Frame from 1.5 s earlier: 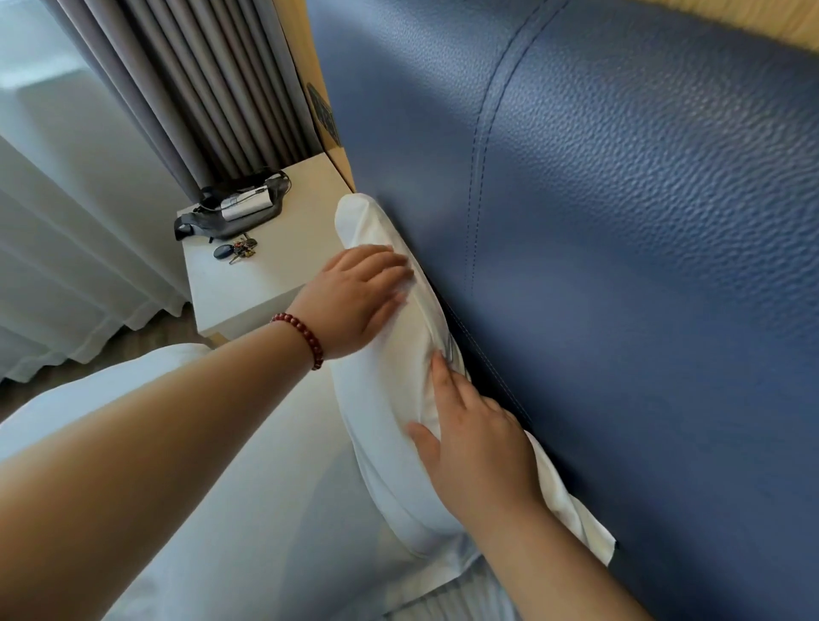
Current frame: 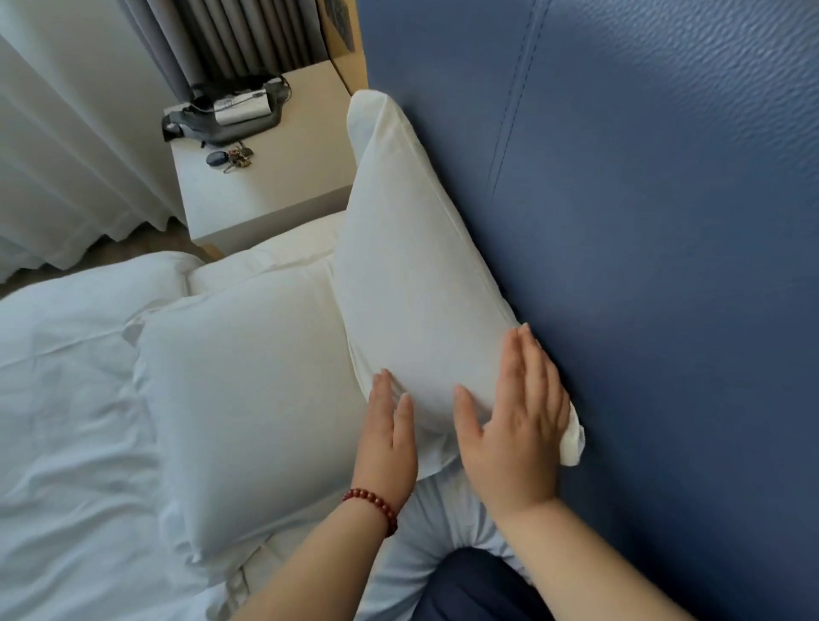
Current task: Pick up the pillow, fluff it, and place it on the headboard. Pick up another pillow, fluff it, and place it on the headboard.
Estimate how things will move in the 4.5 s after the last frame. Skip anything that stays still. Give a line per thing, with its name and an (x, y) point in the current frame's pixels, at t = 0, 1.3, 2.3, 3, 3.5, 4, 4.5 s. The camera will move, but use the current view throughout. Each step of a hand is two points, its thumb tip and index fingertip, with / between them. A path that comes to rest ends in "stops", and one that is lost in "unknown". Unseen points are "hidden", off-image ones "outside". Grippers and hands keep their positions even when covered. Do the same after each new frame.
left hand: (409, 397)/(384, 368) outside outside outside outside outside outside
right hand: (468, 384)/(521, 333) outside/(346, 578) outside outside outside outside outside

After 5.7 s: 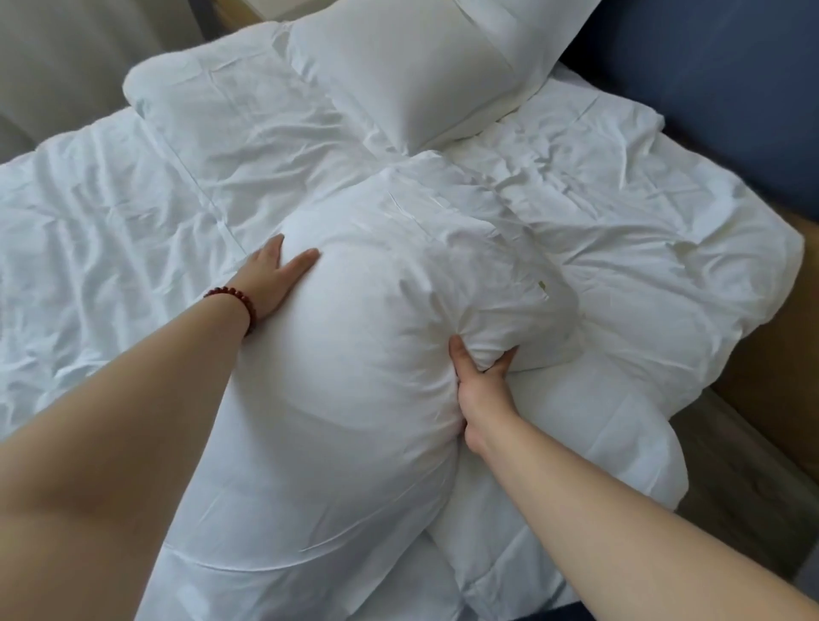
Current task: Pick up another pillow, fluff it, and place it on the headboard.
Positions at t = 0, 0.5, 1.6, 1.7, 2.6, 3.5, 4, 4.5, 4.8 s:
white pillow in a loose pillowcase: (365, 378) (368, 373) (503, 403) (518, 405) (601, 399) (600, 384) (793, 208) outside (818, 36)
left hand: (315, 250)/(280, 239) (324, 234)/(308, 252) (632, 415)/(647, 359) (635, 392)/(645, 354) (607, 320)/(543, 303) (572, 216)/(543, 237) outside outside outside
right hand: (447, 331)/(512, 336) (461, 338)/(493, 324) (691, 252)/(725, 230) (681, 256)/(741, 243) (776, 337)/(748, 335) (806, 313)/(757, 323) outside outside outside

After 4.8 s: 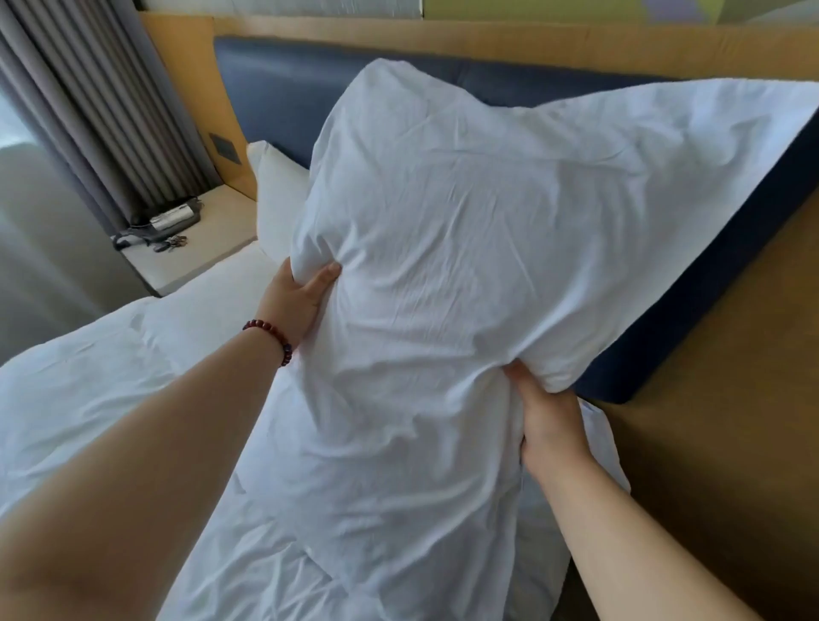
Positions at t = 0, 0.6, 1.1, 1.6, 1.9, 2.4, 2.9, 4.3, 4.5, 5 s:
white pillow in a loose pillowcase: (429, 327) (430, 365) (443, 390) (436, 385) (426, 386) (415, 380) (413, 382) (418, 382) (402, 370) (404, 375)
left hand: (334, 262)/(317, 256) (404, 348)/(384, 310) (427, 369)/(401, 339) (414, 417)/(408, 389) (352, 486)/(310, 470) (334, 454)/(330, 473) (324, 505)/(334, 510) (261, 471)/(274, 483) (229, 447)/(241, 457) (341, 388)/(319, 374)
right hand: (499, 355)/(526, 341) (489, 375)/(507, 376) (481, 403)/(509, 416) (452, 460)/(478, 463) (431, 490)/(444, 515) (410, 484)/(426, 524) (417, 489)/(444, 495) (354, 416)/(338, 389) (346, 399)/(337, 362) (361, 392)/(354, 364)

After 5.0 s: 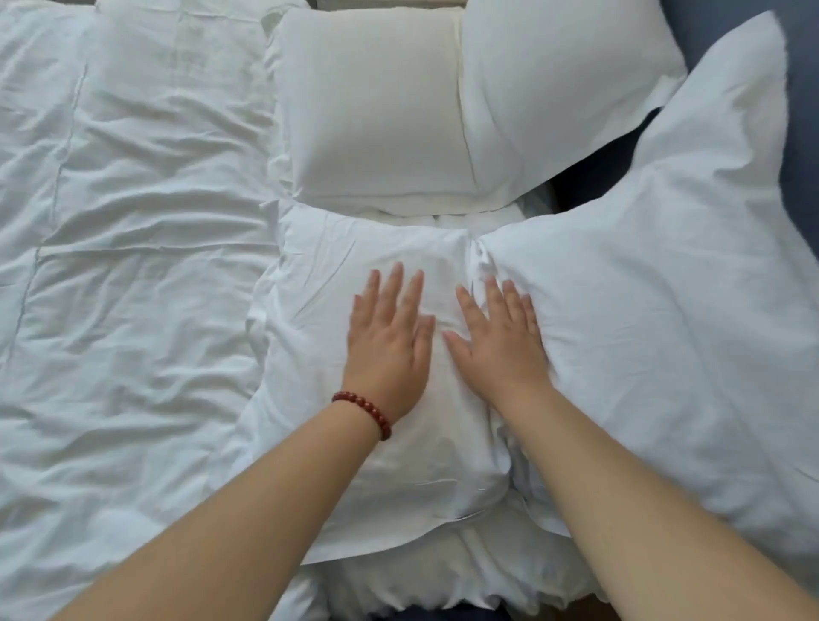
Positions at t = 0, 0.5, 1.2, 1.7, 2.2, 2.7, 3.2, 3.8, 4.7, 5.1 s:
white pillow in a loose pillowcase: (512, 359) (525, 368) (528, 373) (558, 364) (575, 374) (563, 379) (547, 376) (541, 391) (529, 397) (526, 370)
left hand: (429, 317)/(416, 270) (509, 307)/(498, 278) (522, 306)/(518, 270) (566, 297)/(545, 283) (575, 328)/(538, 286) (532, 455)/(514, 394) (419, 502)/(419, 425) (354, 428)/(331, 434) (299, 403)/(297, 417) (325, 325)/(332, 332)
right hand: (445, 327)/(462, 282) (662, 325)/(797, 268) (757, 279)/outside (730, 273)/(811, 297) (708, 286)/(790, 306) (607, 421)/(645, 345) (498, 442)/(521, 394) (491, 526)/(521, 495) (352, 416)/(372, 363) (363, 337)/(392, 290)

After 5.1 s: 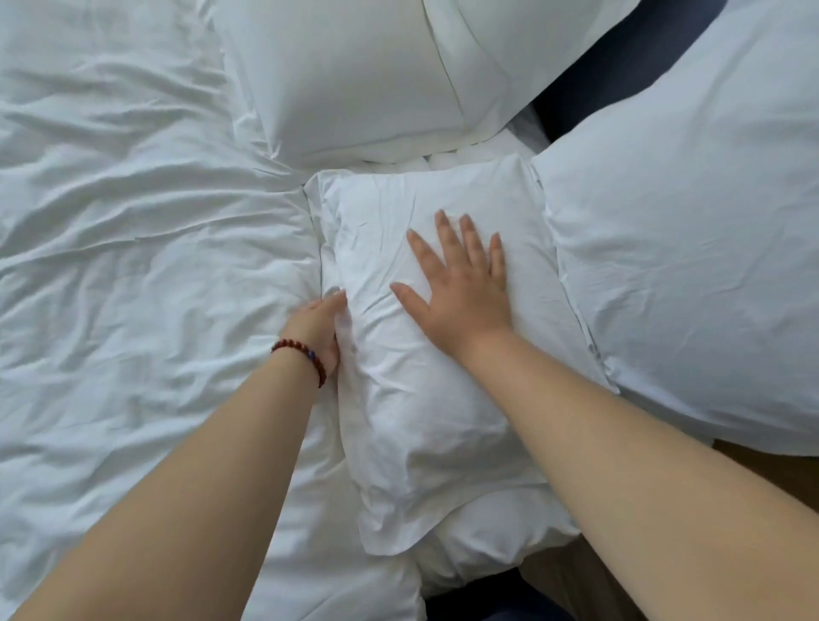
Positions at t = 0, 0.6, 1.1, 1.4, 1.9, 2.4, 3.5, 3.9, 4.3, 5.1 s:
white pillow in a loose pillowcase: (576, 282) (568, 272) (589, 271) (580, 265) (591, 282) (648, 297) (541, 258) (547, 276) (548, 267) (561, 283)
left hand: (346, 286)/(351, 295) (328, 278)/(330, 292) (309, 248)/(308, 260) (312, 265)/(312, 280) (325, 337)/(338, 342) (415, 286)/(422, 290) (383, 155)/(374, 168) (463, 145)/(447, 153) (425, 175)/(418, 184) (507, 269)/(460, 231)
right hand: (398, 284)/(415, 230) (397, 296)/(406, 239) (473, 222)/(489, 176) (473, 222)/(483, 179) (521, 324)/(516, 279) (627, 212)/(628, 152) (444, 155)/(469, 156) (541, 147)/(581, 139) (559, 107)/(592, 101) (546, 268)/(536, 227)

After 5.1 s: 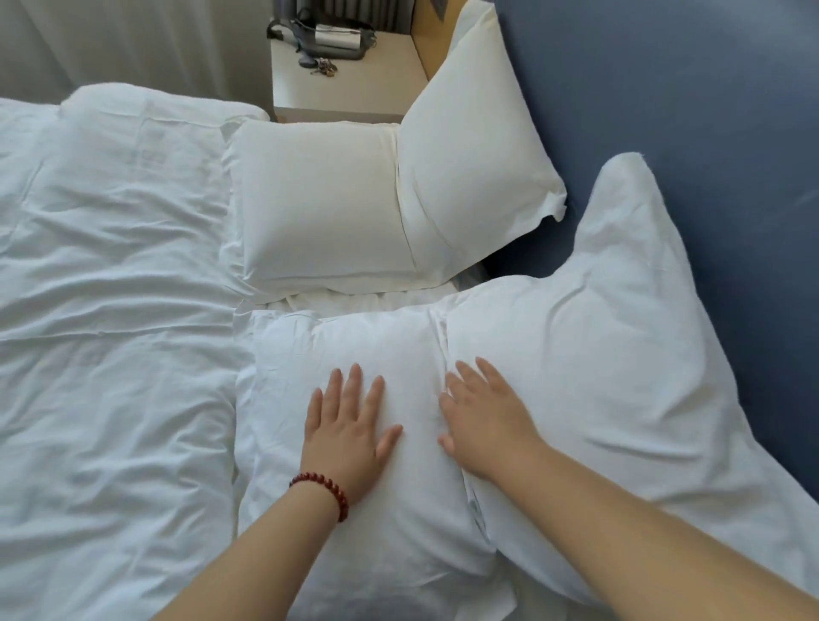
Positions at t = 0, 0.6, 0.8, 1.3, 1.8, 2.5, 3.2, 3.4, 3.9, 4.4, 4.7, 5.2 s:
white pillow in a loose pillowcase: (473, 423) (473, 423) (473, 423) (462, 458) (441, 438) (477, 480) (456, 458) (449, 443) (437, 421) (439, 426) (447, 428) (457, 454)
left hand: (397, 422)/(374, 375) (534, 516)/(534, 454) (755, 461)/(749, 425) (720, 418)/(658, 377) (670, 400)/(607, 361) outside (719, 480)/(694, 448) (672, 348)/(660, 314) (642, 308)/(647, 290) (603, 217)/(599, 237) (658, 196)/(666, 204) (742, 449)/(705, 416)
right hand: (436, 424)/(439, 382) (774, 507)/(785, 462) (790, 490)/(780, 456) (725, 516)/(739, 491) (704, 539)/(713, 477) outside (780, 471)/(744, 461) (700, 469)/(697, 461) (704, 474)/(705, 459) (705, 477)/(706, 461) (711, 482)/(711, 465) (740, 527)/(762, 510)

